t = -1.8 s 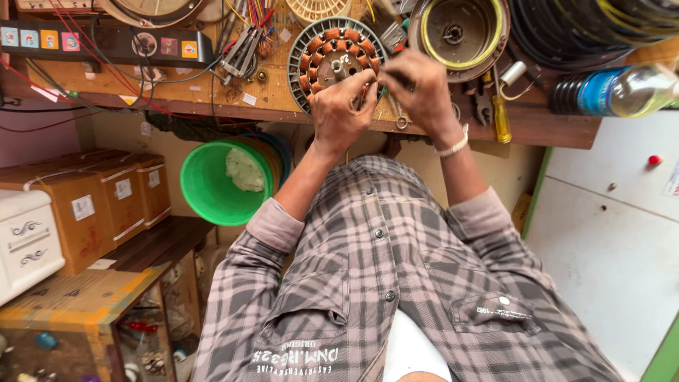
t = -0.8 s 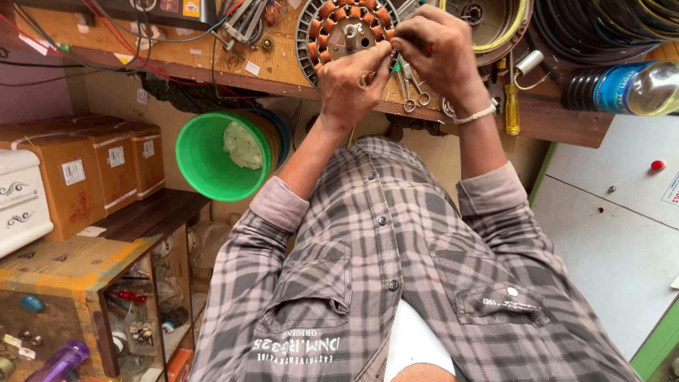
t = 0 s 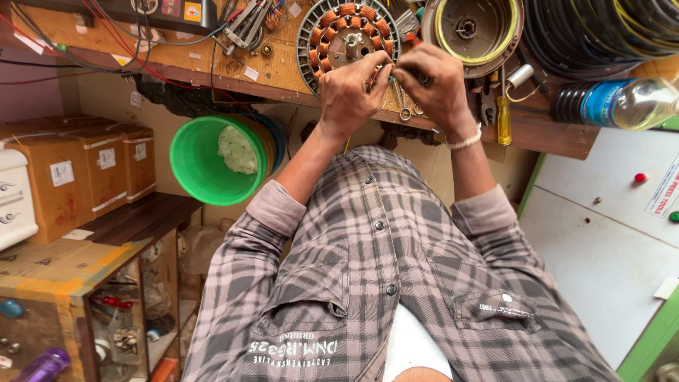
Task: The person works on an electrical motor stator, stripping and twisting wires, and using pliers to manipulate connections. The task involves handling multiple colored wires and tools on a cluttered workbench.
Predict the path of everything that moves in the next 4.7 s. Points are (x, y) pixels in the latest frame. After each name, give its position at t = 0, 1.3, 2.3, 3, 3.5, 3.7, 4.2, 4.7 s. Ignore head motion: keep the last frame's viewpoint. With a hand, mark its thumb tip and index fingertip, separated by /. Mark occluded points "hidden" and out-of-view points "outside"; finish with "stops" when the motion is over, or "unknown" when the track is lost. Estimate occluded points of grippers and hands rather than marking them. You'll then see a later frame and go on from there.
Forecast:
red lead wire: (377, 72) (368, 62) (389, 62) stops
yellow lead wire: (346, 144) hidden (410, 143) (412, 161) (429, 153) (425, 156) (442, 172) (281, 99)
left hand: (391, 63)/(389, 54) (386, 63)/(384, 52) (387, 167)/(402, 146) (339, 62)/(335, 80) (334, 47)/(340, 42) (324, 69)/(315, 58) (437, 179)/(437, 167) (278, 89)/(279, 80)
right hand: (396, 65)/(400, 58) (393, 61)/(395, 54) (410, 150)/(408, 146) (441, 179)/(439, 178) (465, 163)/(464, 164) (461, 165)/(460, 164) (450, 172)/(452, 168) (533, 192)/(530, 188)

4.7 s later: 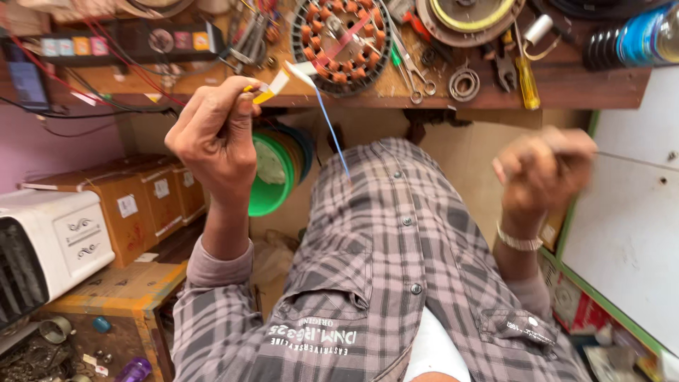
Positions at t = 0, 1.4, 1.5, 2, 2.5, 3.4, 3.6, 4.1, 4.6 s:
yellow lead wire: (261, 98) (388, 44) (387, 45) (385, 48) (388, 50) (387, 51) (389, 49) (385, 46) (387, 58)
left hand: (254, 88)/(254, 79) (381, 53)/(382, 39) (385, 52)/(383, 41) (380, 52)/(379, 40) (383, 55)/(381, 42) (382, 57)/(383, 43) stops
right hand: (541, 152)/(539, 150) (412, 46)/(415, 46) (410, 43)/(414, 43) (410, 47)/(416, 47) (393, 60)/(404, 42) (401, 35)/(406, 34) (394, 39)/(397, 32) (395, 52)/(396, 48) (392, 54)/(398, 45)

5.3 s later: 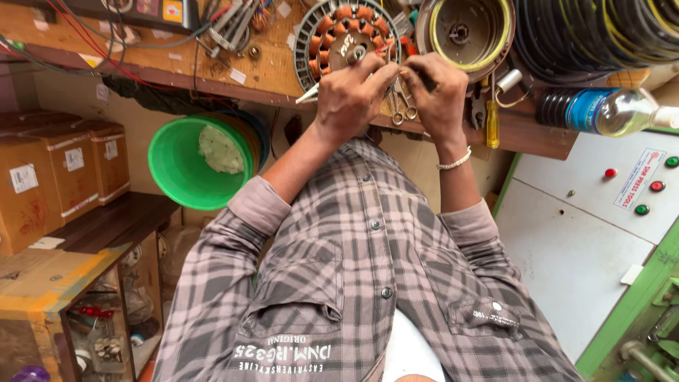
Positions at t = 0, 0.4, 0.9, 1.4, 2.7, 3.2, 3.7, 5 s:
right hand: (402, 70)/(409, 64) (393, 93)/(397, 84) (397, 77)/(405, 70) (391, 77)/(397, 66) (390, 69)/(398, 63) (390, 66)/(400, 62) (391, 64)/(400, 63) (387, 74)/(395, 71)

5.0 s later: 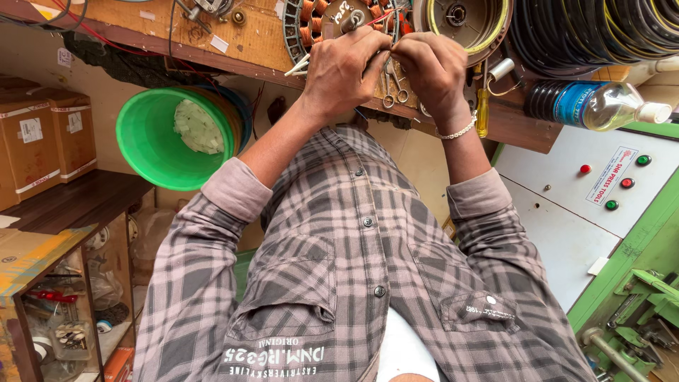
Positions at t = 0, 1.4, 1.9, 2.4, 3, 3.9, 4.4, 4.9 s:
yellow lead wire: (392, 48) (379, 40) stops
blue lead wire: hidden (352, 102) (412, 140) (326, 53) (281, 58) (250, 50) (399, 60) (404, 63)
left hand: (386, 53)/(387, 42) (317, 98)/(320, 89) (409, 146)/(416, 131) (292, 41)/(300, 29) (237, 33)/(257, 34) (232, 47)/(247, 42) (389, 66)/(394, 43) (390, 67)/(407, 53)
right hand: (391, 50)/(401, 49) (370, 114)/(361, 112) (417, 143)/(420, 138) (442, 101)/(439, 106) (392, 57)/(401, 50) (398, 41)/(408, 42) (410, 74)/(409, 71) (416, 77)/(420, 75)

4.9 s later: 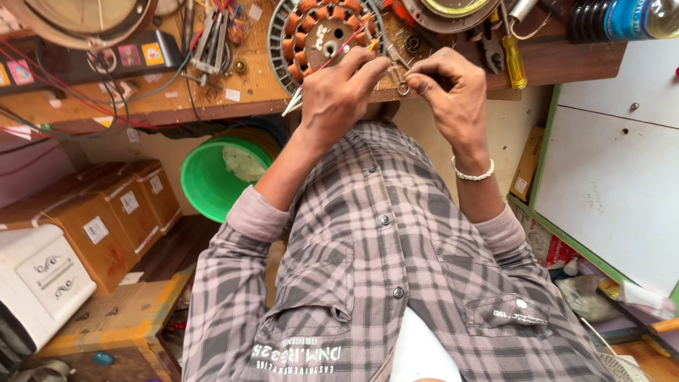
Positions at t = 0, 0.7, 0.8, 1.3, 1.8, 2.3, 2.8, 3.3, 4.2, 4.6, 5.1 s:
blue lead wire: (389, 67) (390, 69) (390, 70) (385, 66) (383, 73) (363, 81) (367, 78) (369, 67) (367, 63) (370, 63) (374, 69)
left hand: (377, 76)/(388, 58) (382, 75)/(384, 64) (382, 76)/(385, 65) (381, 77)/(380, 67) (387, 75)/(380, 70) (382, 77)/(377, 73) (383, 71)/(382, 62) (376, 71)/(376, 59) (372, 72)/(369, 61) stops
right hand: (407, 76)/(411, 71) (403, 78)/(408, 69) (404, 69)/(407, 63) (395, 68)/(399, 62) (384, 69)/(391, 60) (391, 62)/(394, 58) (392, 62)/(397, 54) (385, 63)/(390, 56) (380, 63)/(386, 56) (379, 50)/(383, 46) (375, 59)/(379, 55)

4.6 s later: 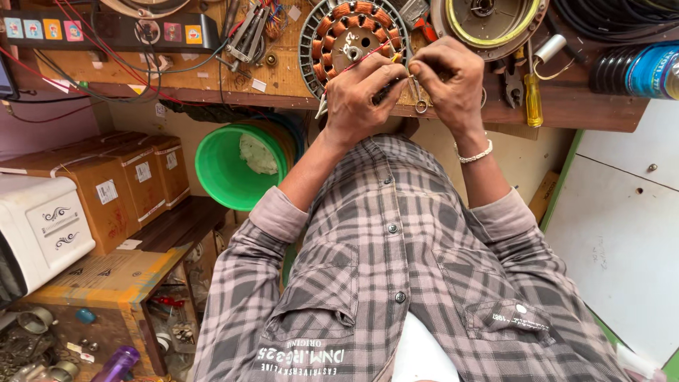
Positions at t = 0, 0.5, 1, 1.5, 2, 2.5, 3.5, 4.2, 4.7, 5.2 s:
small steel scissors: (419, 93) (419, 93) (419, 93) (419, 93) (419, 93) (419, 93) (419, 93) (419, 93) (429, 108) (409, 116)
blue lead wire: (403, 76) (406, 82) (402, 78) (401, 79) (403, 78) (402, 80) (403, 82) (406, 75) (410, 65) (413, 75)
right hand: (414, 67)/(418, 63) (409, 74)/(413, 71) (409, 78)/(417, 73) (403, 78)/(413, 74) (412, 80)/(420, 70) (405, 81)/(413, 77) (414, 78)/(408, 80) (433, 86)/(438, 87) (431, 137)/(455, 103) (393, 158)/(407, 111)

